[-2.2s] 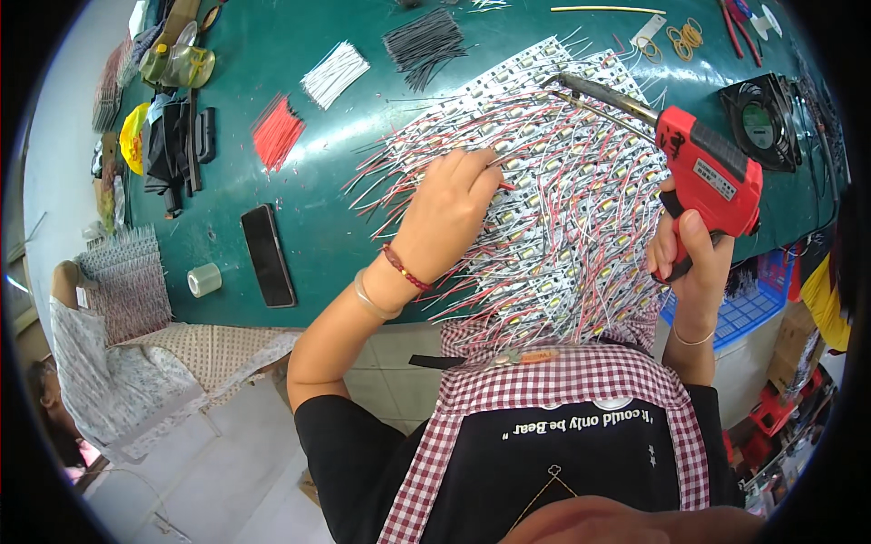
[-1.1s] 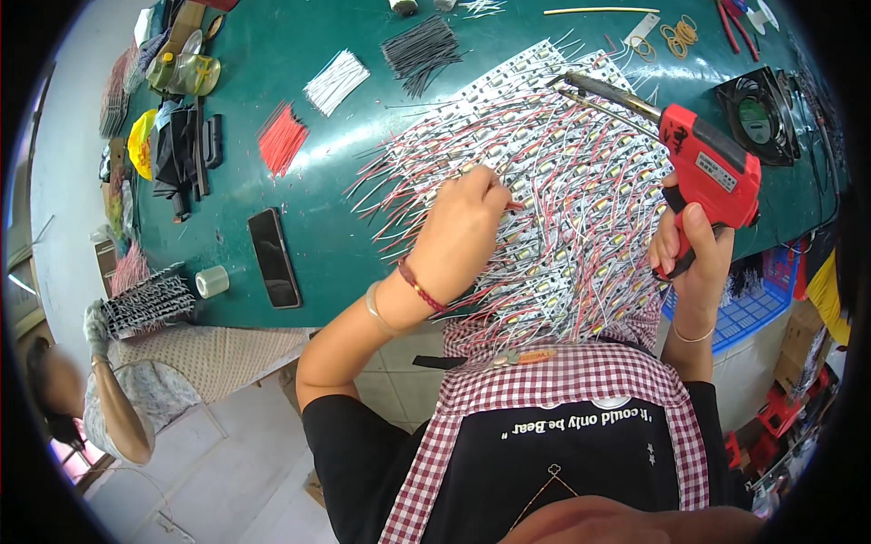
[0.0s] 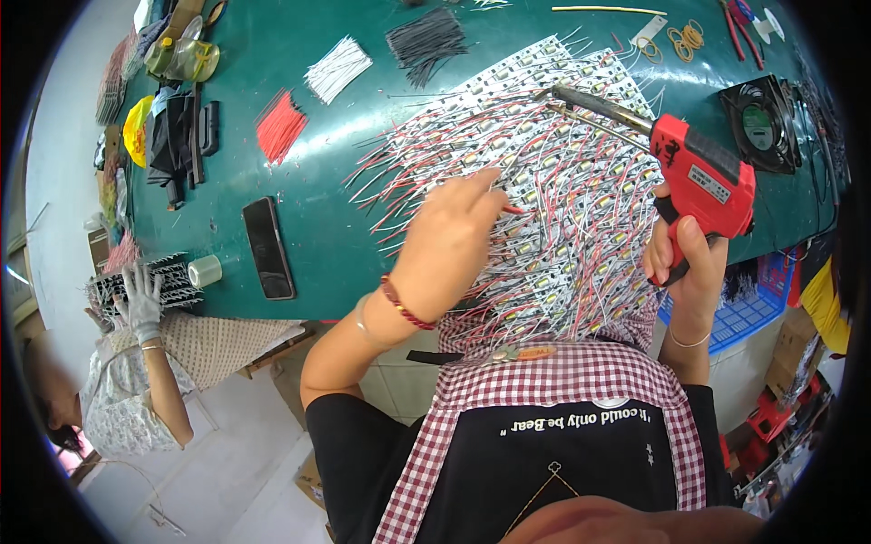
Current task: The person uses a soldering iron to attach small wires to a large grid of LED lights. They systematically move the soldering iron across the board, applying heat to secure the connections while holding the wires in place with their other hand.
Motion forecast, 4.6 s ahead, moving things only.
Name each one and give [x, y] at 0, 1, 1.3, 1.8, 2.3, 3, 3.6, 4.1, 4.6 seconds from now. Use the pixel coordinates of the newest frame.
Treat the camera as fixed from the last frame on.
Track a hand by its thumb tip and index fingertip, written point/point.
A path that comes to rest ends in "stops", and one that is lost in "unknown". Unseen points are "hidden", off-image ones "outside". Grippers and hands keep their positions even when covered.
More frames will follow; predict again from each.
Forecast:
red and black soldering gun: [695, 174] [626, 192] [625, 194] [656, 188] [701, 184] [701, 181] [705, 177] stops
small bunch of short red wires: [509, 208] [492, 159] [493, 159] [494, 159] [505, 186] [483, 170] [476, 168] [463, 167] [471, 168]
left hand: [483, 210]/[498, 199] [479, 175]/[485, 154] [480, 173]/[484, 155] [479, 171]/[484, 155] [475, 196]/[495, 184] [466, 177]/[473, 168] [457, 180]/[469, 165] [454, 169]/[452, 163] [456, 172]/[460, 166]
right hand: [686, 215]/[661, 185] [609, 238]/[609, 222] [607, 241]/[610, 225] [641, 229]/[638, 240] [690, 219]/[669, 192] [689, 218]/[667, 191] [699, 214]/[672, 187] stops

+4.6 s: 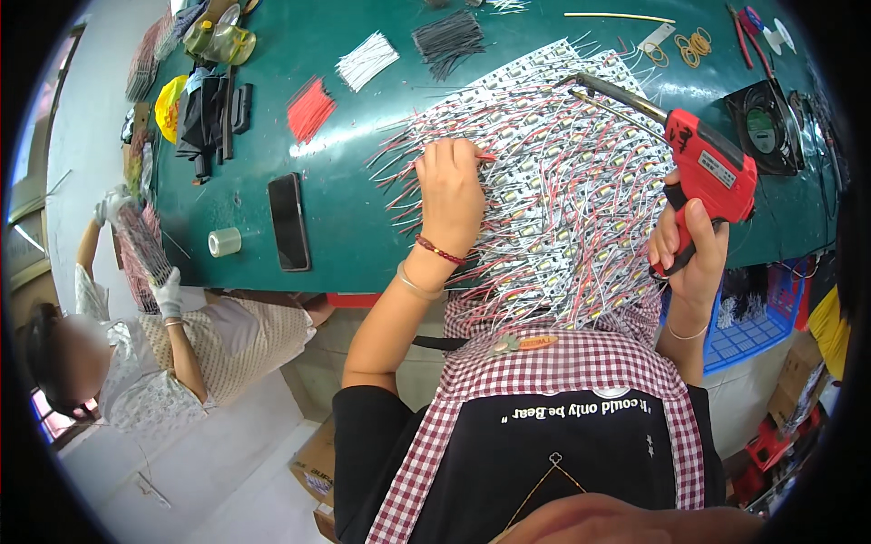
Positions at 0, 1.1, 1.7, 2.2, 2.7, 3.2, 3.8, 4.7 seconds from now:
red and black soldering gun: [704, 163] [714, 164] [706, 162] [700, 160] [697, 164] [666, 184] [658, 190] [658, 191]
small bunch of short red wires: [485, 158] [505, 176] [516, 192] [511, 175] [516, 211] [509, 168] [492, 159] [503, 168]
left hand: [471, 161]/[474, 155] [489, 177]/[496, 172] [499, 192]/[505, 185] [498, 179]/[504, 172] [498, 207]/[507, 203] [493, 175]/[506, 163] [471, 171]/[485, 156] [479, 184]/[497, 166]
right hand: [697, 196]/[671, 172] [709, 200]/[679, 175] [703, 193]/[673, 173] [695, 196]/[665, 172] [691, 199]/[663, 176] [655, 220]/[636, 198] [645, 229]/[628, 206] [641, 229]/[628, 209]

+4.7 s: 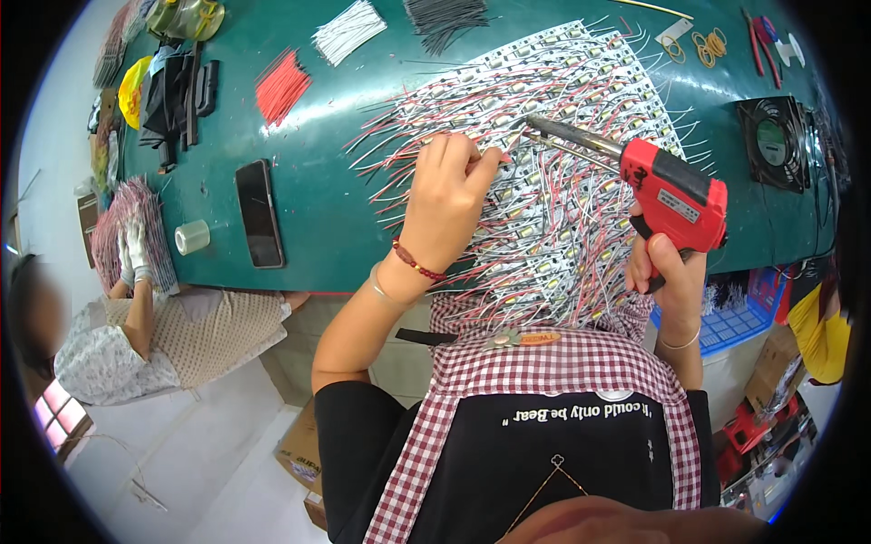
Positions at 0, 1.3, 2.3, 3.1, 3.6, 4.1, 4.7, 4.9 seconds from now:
red and black soldering gun: [670, 194] [711, 181] [652, 201] [658, 203] [643, 207] [671, 206] [692, 207] [676, 220]
small bunch of short red wires: [502, 156] [555, 161] [510, 155] [508, 155] [507, 153] [504, 156] [519, 178] [508, 165]
left hand: [474, 173]/[496, 154] [534, 174]/[540, 156] [482, 170]/[502, 150] [490, 170]/[492, 158] [487, 168]/[500, 152] [482, 164]/[494, 152] [488, 188]/[514, 175] [481, 178]/[504, 162]
right hand: [651, 233]/[636, 209] [703, 216]/[676, 188] [632, 239]/[631, 250] [639, 244]/[636, 243] [622, 248]/[621, 236] [651, 244]/[637, 224] [673, 244]/[654, 215] [655, 257]/[640, 229]

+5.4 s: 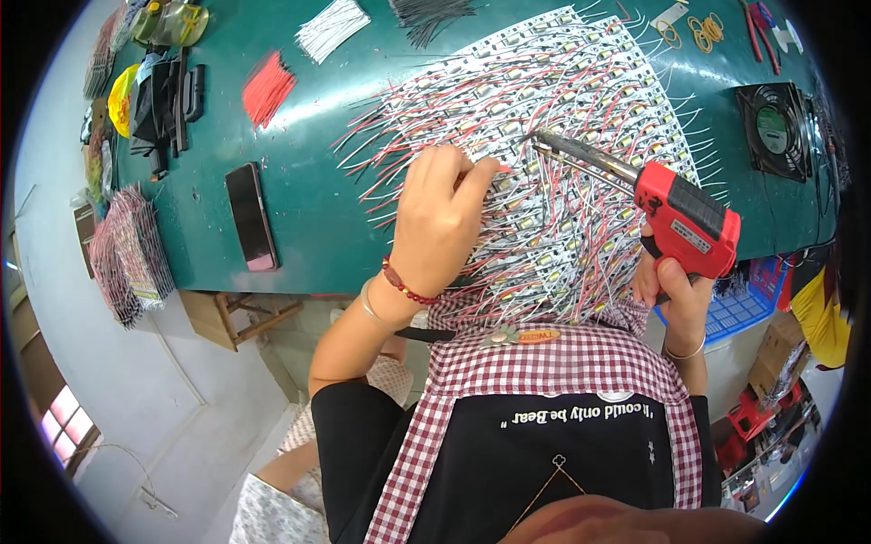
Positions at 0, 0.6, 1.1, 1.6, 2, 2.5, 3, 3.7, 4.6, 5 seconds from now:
red and black soldering gun: [683, 216] [653, 233] [648, 239] [695, 237] [649, 232] [680, 242] [692, 231] [714, 224] [695, 230] [705, 227]
small bunch of short red wires: [502, 169] [513, 164] [515, 165] [514, 165] [515, 165] [516, 167] [509, 165] [572, 172] [511, 163] [531, 181]
left hand: [472, 185]/[495, 165] [490, 181]/[503, 161] [492, 178]/[509, 160] [489, 179]/[506, 159] [491, 180]/[506, 159] [494, 182]/[506, 160] [484, 176]/[499, 161] [550, 186]/[566, 171] [489, 168]/[500, 160] [503, 176]/[521, 169]
right hand: [660, 257]/[644, 226] [627, 277]/[626, 264] [617, 286]/[622, 258] [661, 281]/[660, 236] [617, 279]/[620, 257] [651, 284]/[645, 240] [665, 270]/[654, 228] [694, 259]/[676, 219] [671, 267]/[655, 228] [682, 264]/[666, 222]

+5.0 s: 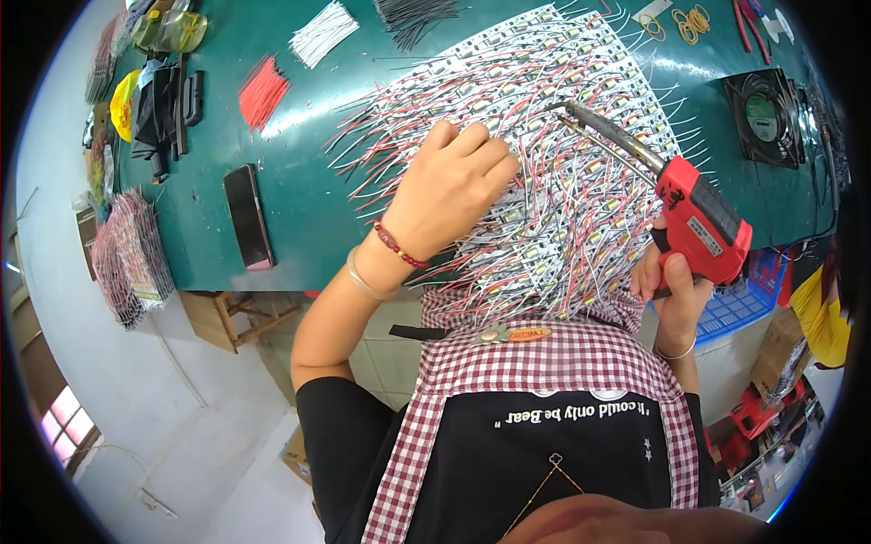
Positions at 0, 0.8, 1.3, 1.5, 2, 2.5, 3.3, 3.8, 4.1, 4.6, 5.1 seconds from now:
red and black soldering gun: [695, 218] [658, 232] [640, 232] [635, 232] [652, 238] [701, 231] [668, 246] [649, 249] [641, 251] [657, 255] [708, 236]
small bunch of short red wires: [517, 177] [483, 157] [495, 164] [498, 163] [498, 162] [451, 161] [506, 179] [506, 177] [507, 178] [507, 179] [422, 182]
left hand: [489, 174]/[506, 165] [467, 160]/[472, 157] [470, 170]/[485, 159] [473, 169]/[488, 157] [476, 170]/[489, 158] [419, 171]/[437, 161] [486, 197]/[496, 178] [483, 190]/[499, 173] [487, 187]/[502, 174] [489, 189]/[501, 177] [406, 205]/[426, 189]
right hand: [672, 256]/[656, 214] [632, 267]/[624, 253] [609, 274]/[607, 271] [603, 274]/[605, 258] [618, 277]/[616, 275] [682, 267]/[663, 224] [643, 284]/[626, 248] [619, 286]/[613, 280] [612, 291]/[607, 285] [626, 290]/[618, 280] [688, 270]/[668, 226]

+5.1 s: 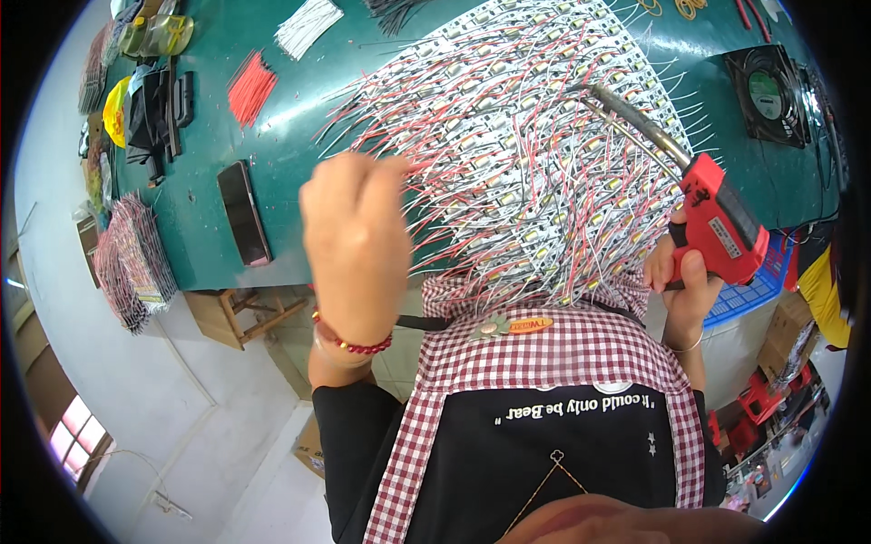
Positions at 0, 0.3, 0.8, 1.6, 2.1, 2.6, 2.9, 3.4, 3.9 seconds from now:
red and black soldering gun: [716, 218] [721, 222] [718, 222] [689, 243] [666, 245] [671, 246] [683, 244] [670, 246] [653, 251]
small bunch of short red wires: [412, 169] [527, 206] [512, 197] [518, 177] stops
left hand: [397, 194]/[416, 176] [501, 205]/[519, 198] [487, 195]/[503, 189] [490, 196]/[504, 174] [497, 193]/[505, 175] [499, 198]/[517, 178] [484, 195]/[504, 179] [498, 199]/[506, 180] [500, 194]/[509, 176]
right hand: [696, 253]/[674, 207] [702, 258]/[680, 212] [699, 259]/[677, 212] [665, 281]/[646, 234] [637, 284]/[628, 255] [641, 285]/[633, 254] [655, 282]/[641, 248] [646, 284]/[632, 256] [625, 290]/[621, 278]

